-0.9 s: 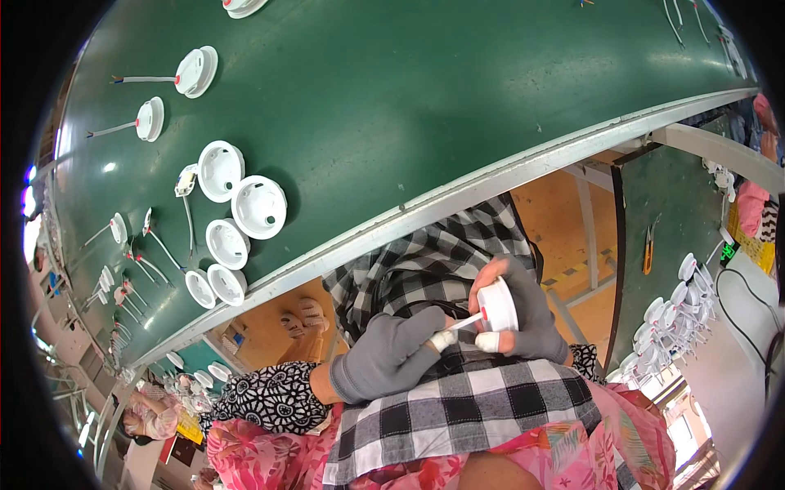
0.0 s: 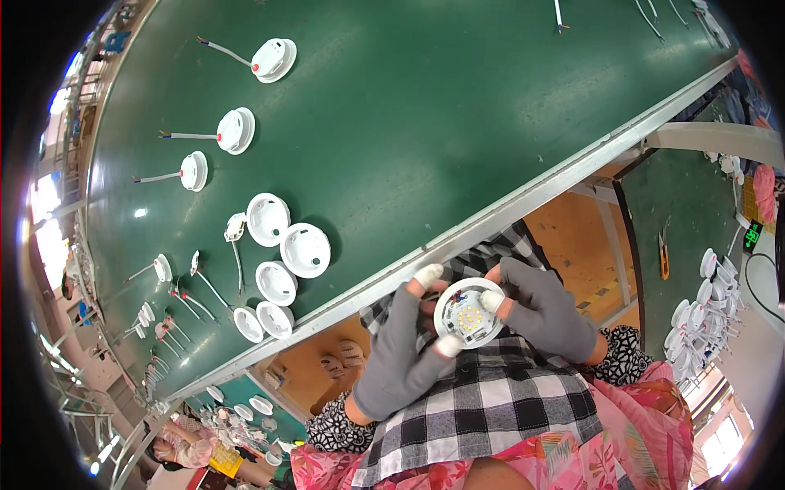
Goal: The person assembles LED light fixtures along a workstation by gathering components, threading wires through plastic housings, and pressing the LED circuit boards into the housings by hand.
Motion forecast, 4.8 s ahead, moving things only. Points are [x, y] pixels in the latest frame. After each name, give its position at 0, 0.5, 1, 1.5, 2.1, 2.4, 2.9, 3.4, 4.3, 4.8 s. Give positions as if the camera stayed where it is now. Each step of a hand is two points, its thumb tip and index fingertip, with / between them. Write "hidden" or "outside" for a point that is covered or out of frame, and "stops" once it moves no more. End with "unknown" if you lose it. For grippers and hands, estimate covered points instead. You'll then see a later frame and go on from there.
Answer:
white round light housing with wired LED board: [470, 314] [463, 323] [460, 327] [460, 330] [460, 334] [461, 334] [462, 341] [463, 343] [458, 352] [456, 350]
left hand: [452, 331]/[432, 268] [445, 327]/[452, 285] [443, 326]/[458, 294] [440, 333]/[451, 294] [446, 329]/[454, 298] [448, 357]/[450, 298] [445, 360]/[454, 307] [444, 353]/[456, 308] [446, 342]/[459, 316] [445, 342]/[458, 313]
right hand: [490, 305]/[489, 290] [479, 317]/[483, 297] [475, 324]/[478, 304] [474, 325]/[479, 308] [475, 330]/[482, 313] [479, 329]/[485, 314] [478, 338]/[485, 322] [479, 343]/[487, 326] [472, 351]/[478, 335] [472, 349]/[479, 332]

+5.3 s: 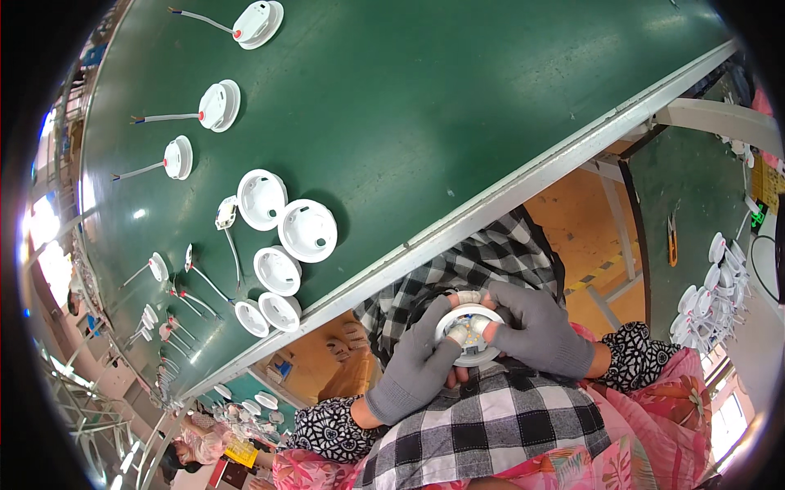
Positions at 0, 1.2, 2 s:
white round light housing with wired LED board: [470, 336] [470, 324] [471, 319]
left hand: [457, 334]/[469, 300] [463, 335]/[474, 284] [465, 329]/[476, 286]
right hand: [485, 330]/[492, 317] [484, 316]/[487, 301] [482, 310]/[488, 299]

